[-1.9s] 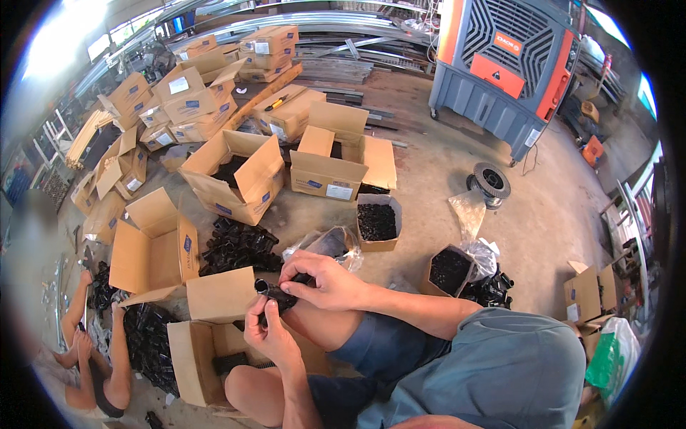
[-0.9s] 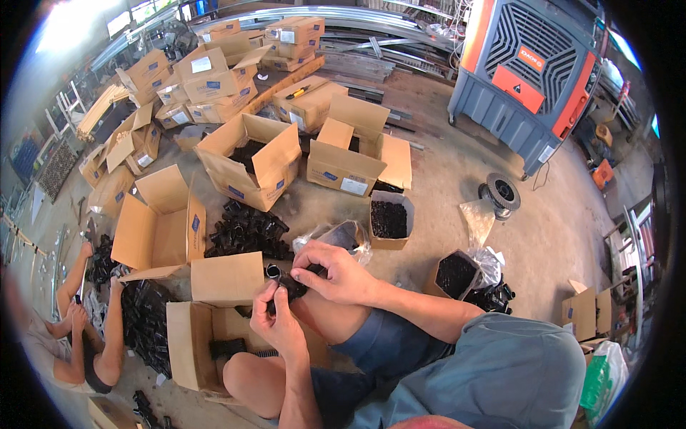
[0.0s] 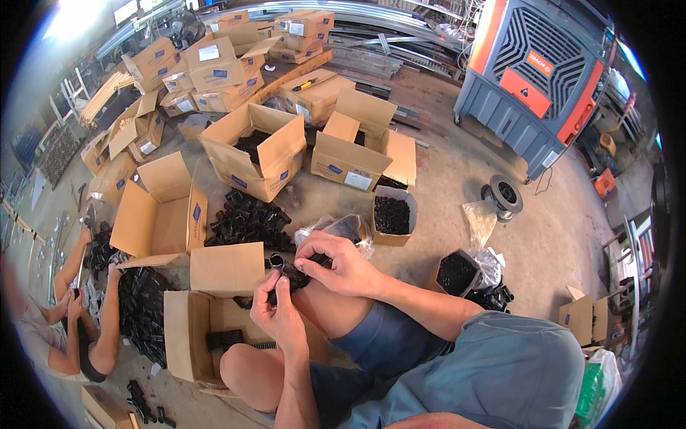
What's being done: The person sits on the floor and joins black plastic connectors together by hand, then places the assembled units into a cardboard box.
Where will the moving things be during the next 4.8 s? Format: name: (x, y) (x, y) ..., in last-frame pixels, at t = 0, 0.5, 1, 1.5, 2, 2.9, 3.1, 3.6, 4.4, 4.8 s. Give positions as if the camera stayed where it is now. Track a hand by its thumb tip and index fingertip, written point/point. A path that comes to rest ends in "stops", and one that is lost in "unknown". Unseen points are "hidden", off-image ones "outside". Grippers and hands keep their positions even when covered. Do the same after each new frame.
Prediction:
black T-shaped pipe connector: (294, 275) (293, 273) (292, 274) (293, 274) (291, 270) (266, 303) (257, 314) (261, 305) (238, 348) (257, 349)
left hand: (281, 280)/(280, 274) (281, 280)/(281, 275) (278, 281)/(279, 277) (279, 282)/(279, 276) (277, 281)/(263, 268) (270, 300)/(247, 288) (257, 307)/(236, 305) (269, 302)/(250, 299) (261, 337)/(232, 334) (275, 341)/(256, 344)
right hand: (303, 266)/(302, 261) (300, 264)/(302, 262) (298, 265)/(300, 262) (298, 262)/(301, 261) (298, 266)/(290, 242) (263, 289)/(249, 269) (245, 297)/(237, 279) (258, 298)/(246, 277) (237, 341)/(215, 331) (258, 341)/(234, 337)

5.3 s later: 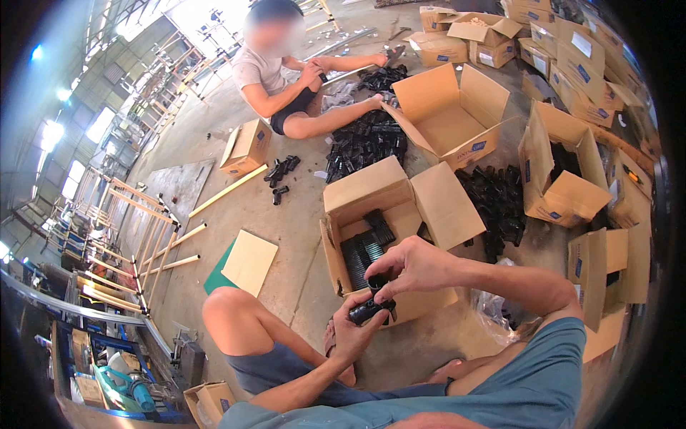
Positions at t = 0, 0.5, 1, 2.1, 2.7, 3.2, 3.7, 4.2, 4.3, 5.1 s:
black T-shaped pipe connector: (374, 304) (372, 306) (385, 347) (393, 290) (390, 284) (394, 277) stops
left hand: (385, 309)/(376, 299) (384, 316)/(373, 300) (360, 318)/(405, 318) (381, 273)/(398, 275) (386, 267)/(395, 273) (391, 262)/(400, 268) (389, 262)/(397, 267) (384, 260)/(393, 265) (387, 259)/(396, 264) (383, 262)/(391, 268)
right hand: (381, 300)/(369, 276) (383, 305)/(367, 280) (398, 335)/(371, 317) (406, 237)/(395, 229) (444, 228)/(447, 234) (446, 222)/(448, 227) (445, 225)/(447, 230) stops

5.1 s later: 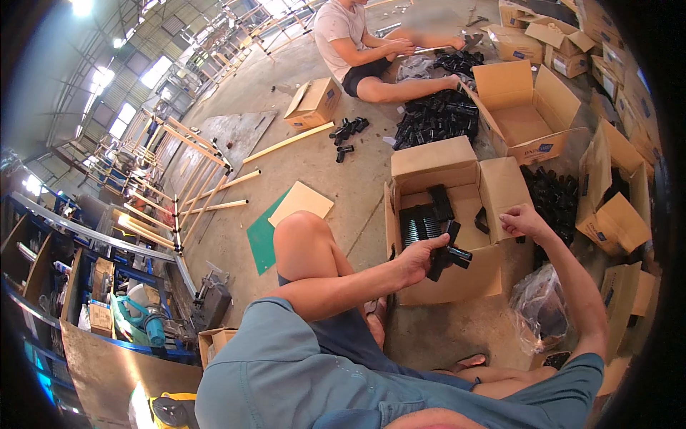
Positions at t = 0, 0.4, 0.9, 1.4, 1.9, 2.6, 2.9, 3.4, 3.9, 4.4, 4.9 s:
black T-shaped pipe connector: (447, 253) (453, 253) (447, 255) (453, 262) (464, 260) (447, 203) (443, 196) (438, 198) (452, 215) (466, 277) (468, 281)
left hand: (446, 236)/(451, 244) (453, 236)/(457, 244) (444, 233)/(448, 241) (452, 245)/(458, 255) (464, 243)/(471, 253) (434, 183)/(452, 184) (424, 174)/(445, 174) (422, 177)/(442, 178) (440, 193)/(459, 196) (470, 270)/(475, 274) (470, 287)/(475, 284)
right hand: (503, 216)/(504, 223) (506, 217)/(506, 224) (537, 240)/(541, 250) (559, 319)/(563, 322) (560, 366)/(563, 367) (536, 333)/(541, 329) (541, 327)/(543, 323) (559, 298)/(560, 303) (507, 194)/(503, 190) (476, 236)/(474, 230) (471, 268)/(470, 261)

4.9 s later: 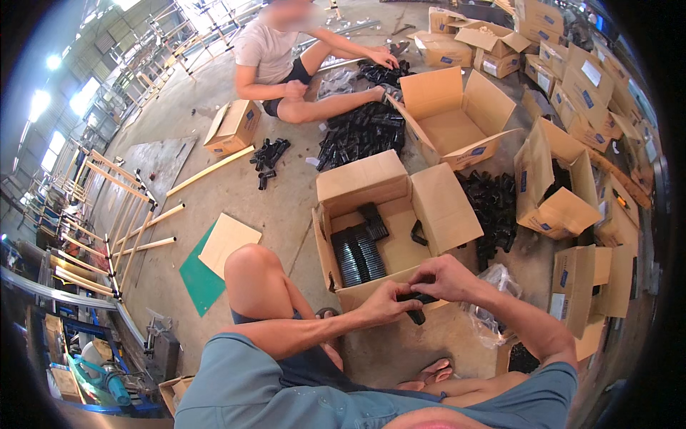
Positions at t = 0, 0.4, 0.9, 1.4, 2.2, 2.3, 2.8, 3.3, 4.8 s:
black T-shaped pipe connector: (415, 301) (412, 305) (415, 310) (411, 317) (396, 265) (394, 265) (397, 281) (397, 282) (391, 279)
left hand: (418, 306)/(421, 301) (419, 309)/(415, 267) (415, 322)/(415, 270) (418, 329)/(417, 278) (390, 247)/(401, 246) (386, 244)/(400, 244) (386, 251)/(407, 259) (388, 252)/(410, 259) (390, 255)/(405, 257)
right hand: (416, 290)/(414, 283) (418, 305)/(415, 297) (418, 312)/(419, 305) (417, 317)/(416, 311) (422, 263)/(418, 239) (423, 255)/(419, 233) (413, 250)/(414, 254) (410, 250)/(414, 258) (520, 347)/(521, 346)

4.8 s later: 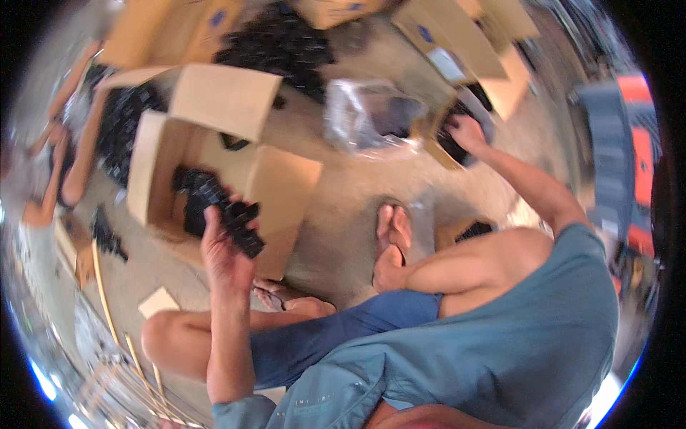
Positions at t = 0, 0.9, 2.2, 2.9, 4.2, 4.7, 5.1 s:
black T-shaped pipe connector: (237, 222) (267, 201) (271, 212) (269, 203) (266, 197) (271, 197) (275, 197)
left hand: (208, 209)/(228, 187) (243, 189)/(263, 178) (252, 199)/(267, 191) (250, 194)/(260, 181) (245, 189)/(248, 171) (255, 187)/(259, 170) (256, 190)/(259, 173)
right hand: (449, 128)/(450, 125) (355, 108)/(351, 108) (265, 196)/(267, 191) (266, 188)/(269, 188) (261, 179)/(264, 183) (265, 185)/(267, 183) (269, 184)/(274, 188)

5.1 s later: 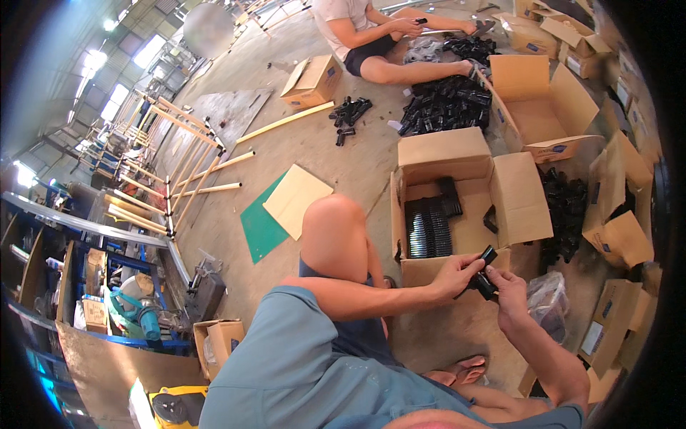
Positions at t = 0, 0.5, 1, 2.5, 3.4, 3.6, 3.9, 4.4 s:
black T-shaped pipe connector: (480, 277) (469, 280) (471, 284) (473, 285) (470, 291) (471, 290) (475, 296) (470, 296)
left hand: (482, 261)/(490, 256) (475, 266)/(482, 262) (477, 267)/(484, 265) (475, 273)/(480, 271) (473, 277)/(477, 275) (474, 277)/(478, 276) (480, 281)/(484, 283) (474, 282)/(478, 284)
right hand: (490, 268)/(486, 273) (482, 275)/(479, 284) (482, 277)/(481, 285) (482, 281)/(476, 289) (476, 288)/(473, 290) (479, 286)/(473, 291) (485, 291)/(478, 296) (478, 291)/(473, 294)

